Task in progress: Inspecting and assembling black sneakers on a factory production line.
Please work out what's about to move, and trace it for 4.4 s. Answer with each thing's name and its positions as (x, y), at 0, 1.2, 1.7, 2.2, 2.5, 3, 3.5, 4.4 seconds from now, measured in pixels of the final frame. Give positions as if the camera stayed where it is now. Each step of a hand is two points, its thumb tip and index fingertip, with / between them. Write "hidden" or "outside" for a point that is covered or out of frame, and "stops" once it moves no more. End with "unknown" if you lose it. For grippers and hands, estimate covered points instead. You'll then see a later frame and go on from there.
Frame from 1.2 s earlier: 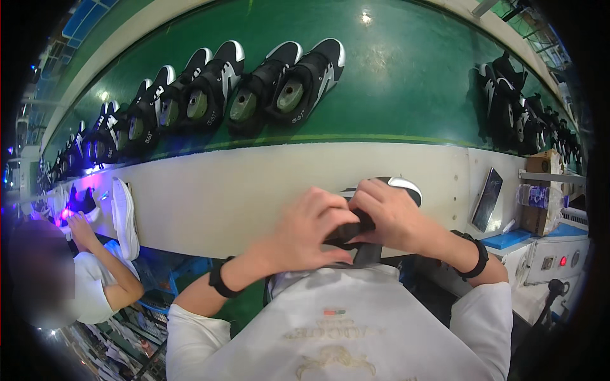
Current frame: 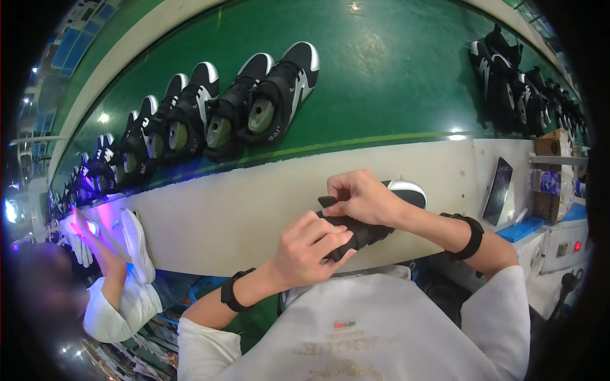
black sneaker with white trim: (367, 221) (377, 71) (359, 76) stops
black sneaker with white trim: (496, 88) (496, 88) (486, 87) (488, 96) (453, 156) (379, 226) (381, 220) (356, 235)
left hand: (348, 247)/(345, 236) (291, 86)/(292, 69) (294, 213)/(313, 194) (319, 236)/(335, 218) (357, 237)/(362, 204) (343, 205)/(350, 198) (378, 245)/(362, 207) (360, 266)/(361, 261)
right hand: (326, 209)/(343, 202) (382, 88)/(397, 62) (491, 96)/(508, 95) (480, 96)/(496, 102) (455, 184)/(468, 172) (380, 254)/(384, 215) (405, 201)/(386, 234) (381, 249)/(362, 209)

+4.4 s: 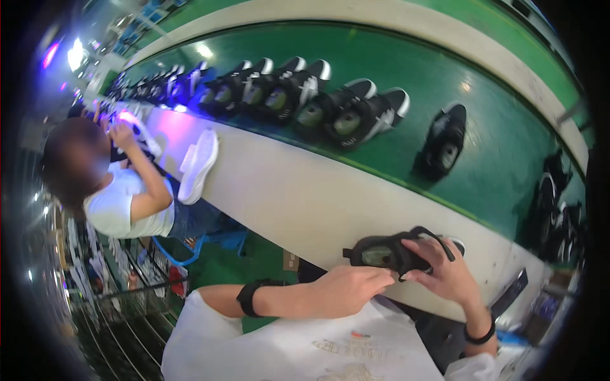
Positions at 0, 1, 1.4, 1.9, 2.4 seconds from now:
black sneaker with white trim: (400, 254) (431, 246) (447, 244) (449, 246) (471, 232)
left hand: (381, 287)/(384, 283) (413, 253)/(415, 232) (417, 249)/(415, 229) (423, 229)/(417, 218) (425, 265)/(445, 238)
right hand: (405, 281)/(409, 242) (446, 229)/(467, 201) (450, 214)/(450, 203) (428, 241)/(434, 240) (465, 245)/(458, 244)

